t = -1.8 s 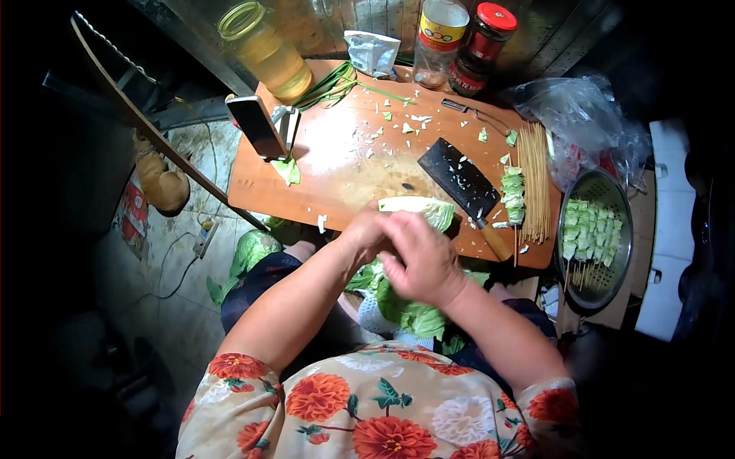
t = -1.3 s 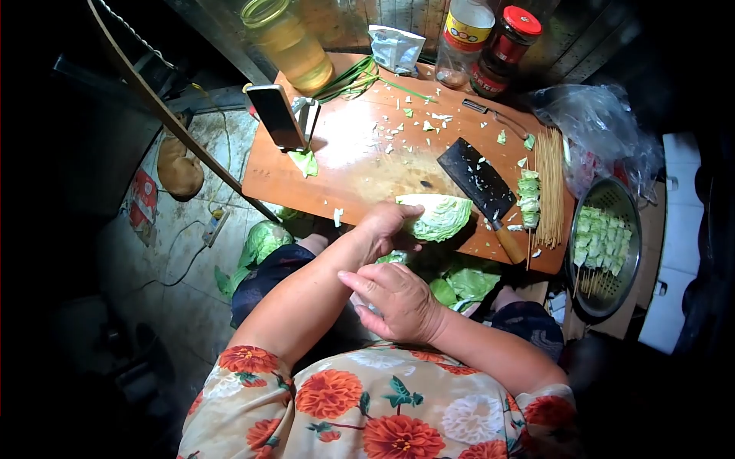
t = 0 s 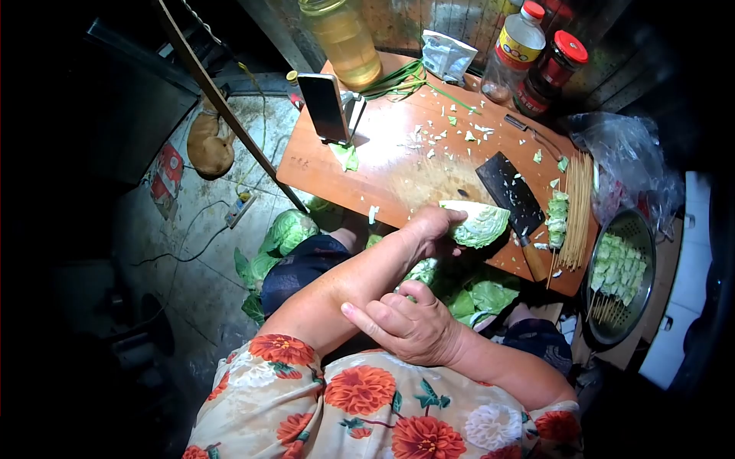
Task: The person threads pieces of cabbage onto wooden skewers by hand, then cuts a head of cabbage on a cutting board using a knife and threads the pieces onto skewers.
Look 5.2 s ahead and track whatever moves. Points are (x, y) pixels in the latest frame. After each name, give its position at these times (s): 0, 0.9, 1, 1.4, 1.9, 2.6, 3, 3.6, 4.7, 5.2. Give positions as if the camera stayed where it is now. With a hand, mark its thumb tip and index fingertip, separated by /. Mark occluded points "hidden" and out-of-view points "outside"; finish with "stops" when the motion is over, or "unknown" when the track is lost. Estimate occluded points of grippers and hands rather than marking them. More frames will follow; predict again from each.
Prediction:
large cabbage wedge: (477, 224) (479, 223) (479, 223) (475, 219) (476, 216) (480, 214) (480, 216) (483, 218) (404, 160) (404, 160)
left hand: (466, 212)/(467, 215) (470, 213)/(467, 214) (468, 213)/(465, 213) (465, 214)/(460, 204) (465, 221)/(454, 198) (472, 231)/(461, 201) (469, 227)/(461, 195) (468, 209)/(460, 202) (477, 221)/(469, 201) (485, 217)/(467, 202)
right hand: (383, 332)/(354, 305) (375, 324)/(347, 287) (377, 330)/(357, 306) (438, 311)/(433, 311) (490, 234)/(499, 212) (485, 230)/(493, 212) (495, 229)/(494, 209) (510, 232)/(518, 212) (525, 260)/(537, 230) (498, 274)/(505, 261)

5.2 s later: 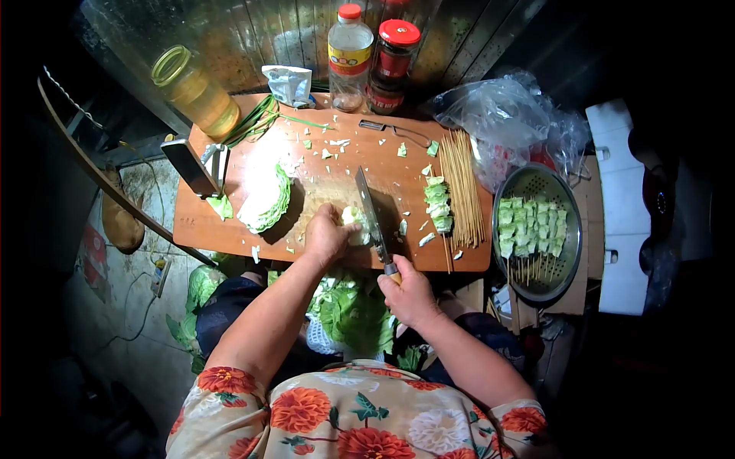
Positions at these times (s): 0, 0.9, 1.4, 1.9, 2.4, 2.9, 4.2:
cleaver with wooden handle: (374, 220) (363, 220) (389, 217) (374, 234) (374, 233) (400, 212) (364, 220)
pale cabbage heart chunk: (356, 225) (352, 219) (370, 239) (360, 237) (361, 237) (357, 217) (348, 221)
left hand: (359, 226)/(339, 217) (359, 226)/(340, 216) (373, 252)/(377, 233) (367, 238)/(345, 225) (359, 236)/(346, 228) (349, 216)/(344, 216) (340, 223)/(337, 224)
right hand: (380, 278)/(389, 262) (368, 270)/(377, 254) (392, 271)/(399, 262) (389, 290)/(396, 273) (395, 283)/(399, 267) (400, 261)/(406, 250) (375, 271)/(381, 256)

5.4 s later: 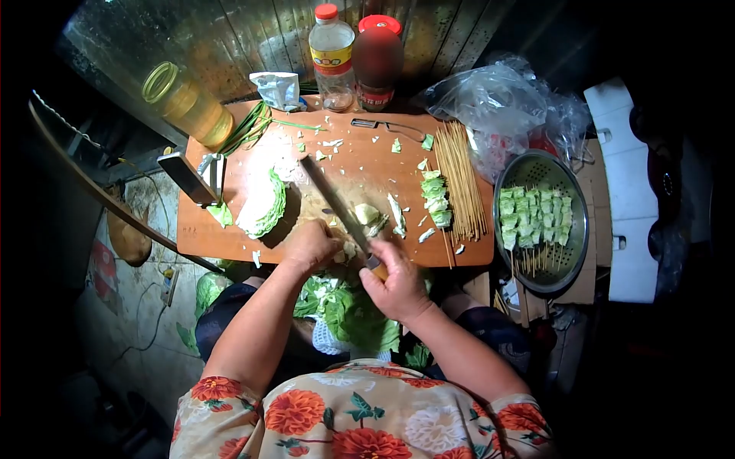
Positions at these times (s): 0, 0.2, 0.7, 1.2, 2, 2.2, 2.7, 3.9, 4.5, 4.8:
cleaver with wooden handle: (341, 212) (379, 189) (391, 196) stops
skewer loaded with cabbage: (436, 200) (436, 200) (436, 200) (436, 200) (331, 212) (331, 215) (332, 211) (329, 207) (326, 206) (329, 196)
pale cabbage heart chunk: (345, 244) (345, 241) (347, 232) (348, 223) stops
small pale cabbage piece: (366, 213) (366, 213) (373, 217) (362, 192) (276, 152) (274, 151) (287, 156) (295, 166) (295, 168) (297, 155)
left hand: (336, 246)/(329, 240) (353, 215)/(341, 203) (375, 225)/(365, 209) (375, 205)/(358, 171) (277, 159)/(275, 145) (274, 158)/(271, 144) (289, 161)/(282, 142) (301, 166)/(296, 151) (301, 170)/(297, 155) (304, 168)/(290, 146)
right hand: (365, 269)/(373, 244) (392, 252)/(399, 223) (397, 252)/(410, 224) (442, 238)/(449, 241) (364, 267)/(366, 260) (362, 269)/(364, 264) (362, 271)/(362, 269) (338, 264)/(345, 265) (337, 258)/(340, 261) (343, 250)/(348, 248)

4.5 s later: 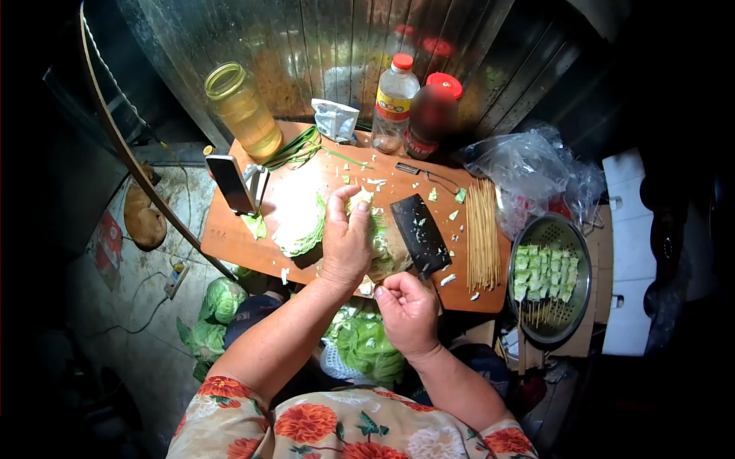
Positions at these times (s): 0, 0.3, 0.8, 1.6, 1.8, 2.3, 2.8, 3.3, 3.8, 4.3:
cleaver with wooden handle: (421, 241) (421, 241) (422, 238) (352, 240) (355, 242) (395, 235) (401, 227) (353, 246) (387, 242) (348, 251)
skewer loaded with cabbage: (377, 241) (384, 232) (373, 220) (363, 228) (364, 228) (351, 224) (360, 226) (369, 226) (346, 223) (354, 218)
small pale cabbage piece: (359, 202) (367, 191) (354, 184) (343, 190) (340, 191) (332, 196) (343, 201) (337, 197) (331, 192) hidden
left hand: (363, 204)/(359, 189) (371, 204)/(355, 180) (371, 215)/(350, 195) (365, 228)/(359, 221) (370, 230)/(361, 218) (345, 216)/(344, 188) (354, 229)/(359, 210) (365, 224)/(359, 215) (336, 213)/(334, 189) (352, 223)/(352, 219)
right hand: (381, 289)/(383, 291) (391, 282)/(396, 281) (426, 283)/(439, 265) (393, 308)/(404, 276) (402, 307)/(407, 279) (408, 301)/(414, 289) (400, 298)/(411, 293) (397, 315)/(408, 297) (409, 307)/(417, 295) (395, 318)/(405, 303)

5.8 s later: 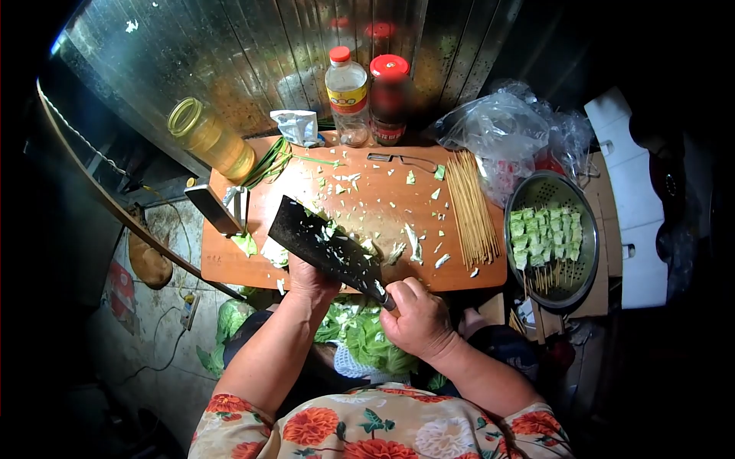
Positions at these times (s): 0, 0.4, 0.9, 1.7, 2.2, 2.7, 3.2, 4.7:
cleaver with wooden handle: (331, 250) (380, 231) (338, 250) (349, 240) (349, 239) (398, 219) (417, 224) (417, 224)
skewer loaded with cabbage: (325, 221) (314, 226) (324, 223) (322, 225) (324, 227) (327, 228) (358, 235) (581, 234)
small pale cabbage piece: hidden (285, 201) (300, 191) (298, 195) (304, 202) (307, 203) (339, 203) (579, 217)
left hand: (315, 222)/(326, 222) (290, 225)/(293, 203) (302, 213)/(309, 205) (308, 229)/(303, 200) (324, 230)/(321, 208) (311, 225)/(310, 197) (332, 235)/(327, 214) (405, 245)/(407, 231)
right hand: (385, 310)/(391, 294) (404, 293)/(409, 283) (385, 311)/(391, 291) (388, 306)/(398, 293) (388, 307)/(396, 295) (418, 277)/(424, 259) (404, 272)/(406, 265) (590, 269)/(589, 271)

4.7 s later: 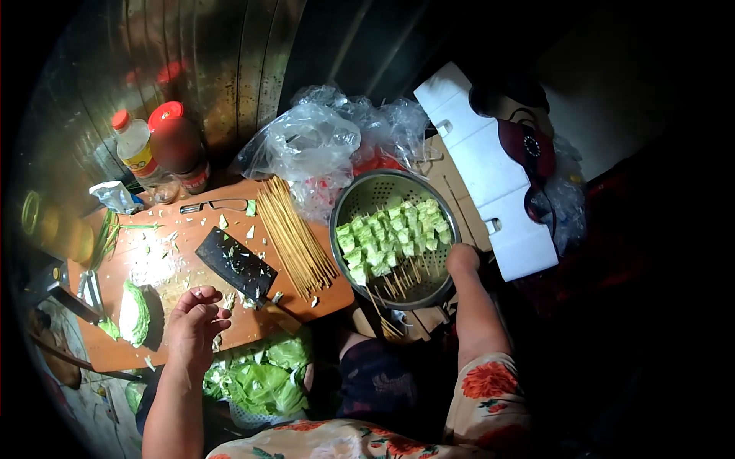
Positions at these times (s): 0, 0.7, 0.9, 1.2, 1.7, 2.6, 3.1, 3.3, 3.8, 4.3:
thin wooden skewer: hidden hidden hidden hidden hidden (173, 320) (161, 319) (157, 317) (167, 320) (181, 272)
pale cabbage heart chunk: hidden (195, 314) (198, 313) (203, 307) (208, 307) (132, 271) (121, 271) (119, 270) (139, 275) (201, 292)
left hand: (211, 308)/(210, 292) (188, 321)/(185, 305) (187, 316)/(184, 305) (199, 310)/(195, 304) (208, 314)/(198, 299) (127, 283)/(127, 267) (119, 285)/(117, 262) (121, 285)/(112, 260) (138, 293)/(131, 267) (177, 305)/(172, 279)
right hand: (454, 254)/(454, 255) (324, 303)/(323, 286) (230, 326)/(227, 310) (246, 312)/(246, 299) (291, 266)/(294, 270) (222, 357)/(227, 358) (211, 361)/(214, 360) (196, 358)/(195, 353) (193, 353)/(195, 353) (205, 314)/(215, 328)

